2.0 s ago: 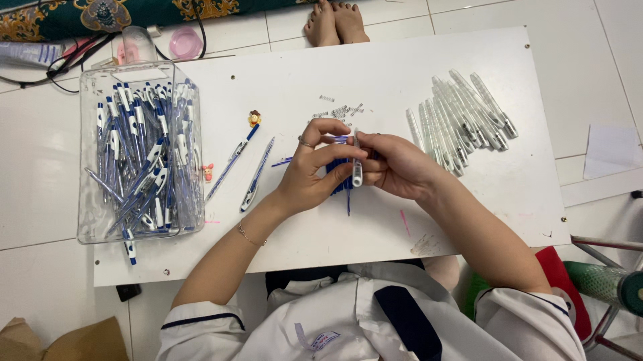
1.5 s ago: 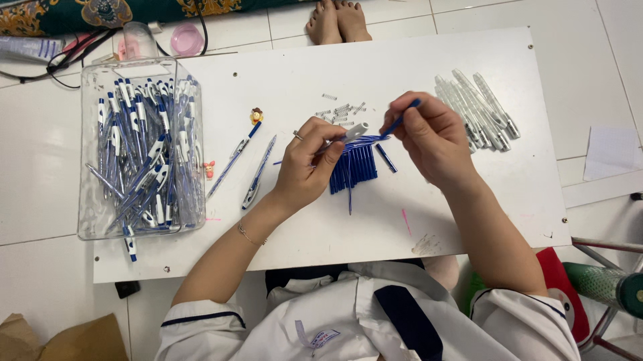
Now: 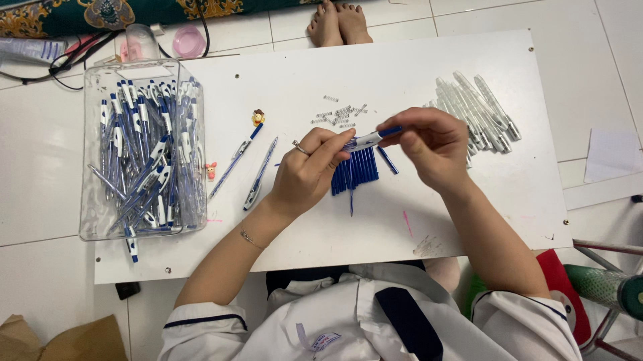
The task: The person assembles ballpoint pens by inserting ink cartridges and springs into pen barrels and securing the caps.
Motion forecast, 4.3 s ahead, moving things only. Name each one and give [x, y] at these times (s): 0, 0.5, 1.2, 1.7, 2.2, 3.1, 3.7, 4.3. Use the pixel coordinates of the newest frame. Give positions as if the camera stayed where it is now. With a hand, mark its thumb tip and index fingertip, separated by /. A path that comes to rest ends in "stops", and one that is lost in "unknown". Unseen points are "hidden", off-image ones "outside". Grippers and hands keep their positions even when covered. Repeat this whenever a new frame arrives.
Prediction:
clear pen barrel with white clip: [350, 147] [352, 151] [156, 111] hidden hidden hidden hidden hidden
left hand: [346, 151]/[354, 133] [348, 153]/[356, 135] [157, 135]/[155, 111] [198, 130]/[208, 120] [267, 164]/[263, 160] [291, 164]/[299, 147] stops
right hand: [395, 137]/[388, 117] [387, 135]/[386, 134] [376, 139]/[376, 121] [361, 142]/[355, 135] [359, 125]/[355, 119] [363, 132]/[359, 133] [373, 126]/[371, 128] [372, 126]/[371, 129]

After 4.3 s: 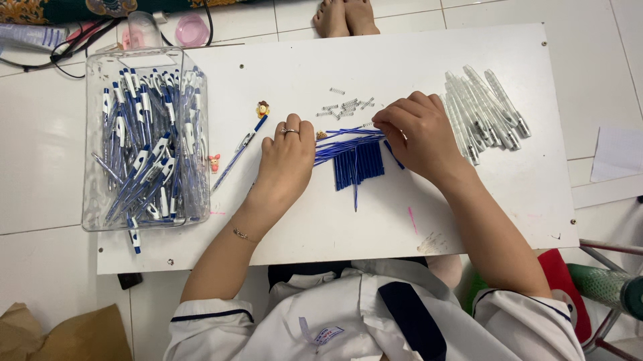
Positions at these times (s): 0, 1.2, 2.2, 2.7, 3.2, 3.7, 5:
clear pen barrel with white clip: hidden hidden [403, 108] [355, 136] [335, 132] [349, 145] [348, 145]
thin blue ink cartridge: [331, 132] [338, 125] [351, 148] hidden hidden hidden hidden
small metal spring: [368, 124] [350, 104] hidden hidden hidden hidden hidden
dark blue pen plunger cap: [394, 154] [394, 154] [394, 154] [396, 151] [399, 147] [398, 125] [390, 126]
left hand: [294, 155]/[304, 139] [338, 134]/[347, 131] [351, 154]/[361, 133] [350, 150]/[360, 130] [337, 134]/[352, 118] [351, 146]/[365, 130] [351, 146]/[362, 134]
right hand: [379, 119]/[378, 121] [432, 131]/[445, 129] [423, 92]/[419, 89] [376, 133]/[372, 148] [400, 154]/[406, 151] [402, 127]/[409, 105] [392, 129]/[388, 117]

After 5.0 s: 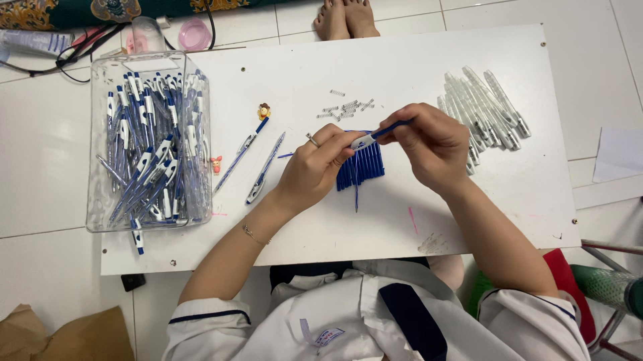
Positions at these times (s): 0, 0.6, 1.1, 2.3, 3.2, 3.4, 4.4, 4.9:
clear pen barrel with white clip: [349, 147] [347, 150] [350, 149] [192, 107] [142, 145] stops
thin blue ink cartridge: [356, 182] [356, 182] [356, 182] [356, 182] [356, 182] [355, 181] [339, 129] [336, 128]
left hand: [352, 148]/[363, 136] [353, 150]/[361, 135] [352, 151]/[362, 131] [188, 120]/[196, 102] [331, 155]/[344, 154] [346, 165]/[357, 168] [314, 136]/[334, 129] [314, 134]/[331, 129]
right hand: [392, 131]/[387, 119] [385, 134]/[383, 125] [382, 136]/[375, 127] [371, 139]/[361, 112] [369, 156]/[358, 154] [382, 134]/[370, 126] [383, 116]/[383, 116] [383, 116]/[383, 118]

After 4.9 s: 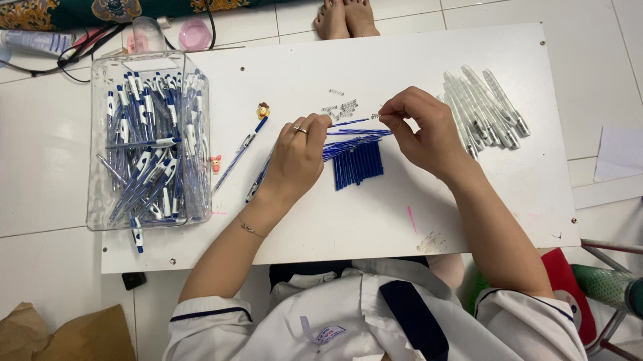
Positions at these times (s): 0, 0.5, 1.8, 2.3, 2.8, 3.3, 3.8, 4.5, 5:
thin blue ink cartridge: [335, 125] [338, 133] [321, 152] [320, 155] [320, 157] [319, 160] hidden hidden [335, 150]
small metal spring: [376, 116] [370, 123] [356, 140] [355, 142] [356, 151] [355, 141] [356, 146] [356, 146] [376, 119]
left hand: [313, 132]/[329, 126] [327, 138]/[340, 131] [347, 139]/[354, 143] [348, 141]/[356, 146] [347, 147]/[356, 150] [348, 147]/[353, 148] [353, 152]/[355, 153] [349, 146]/[356, 151] [344, 143]/[353, 153]
right hand: [382, 114]/[382, 116] [373, 122]/[367, 119] [364, 143]/[362, 127] [362, 147]/[368, 129] [361, 157]/[373, 137] [367, 150]/[353, 128] [358, 146]/[356, 148] [359, 147]/[356, 138] [377, 125]/[377, 120]

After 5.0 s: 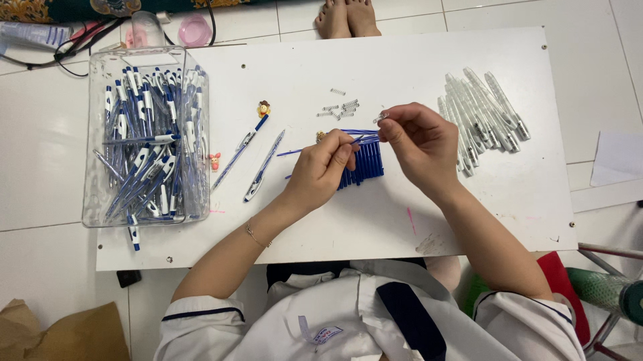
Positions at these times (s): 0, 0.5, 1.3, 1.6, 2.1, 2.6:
small metal spring: [380, 118] [358, 134] [355, 134] [353, 134] [361, 135] [359, 125]
small metal spring: hidden [357, 136] [377, 112] stops
right hand: [381, 124]/[381, 119] [364, 135]/[361, 134] [384, 114]/[383, 111] [356, 138]/[354, 130] [363, 128]/[360, 125] [431, 129]/[443, 123]

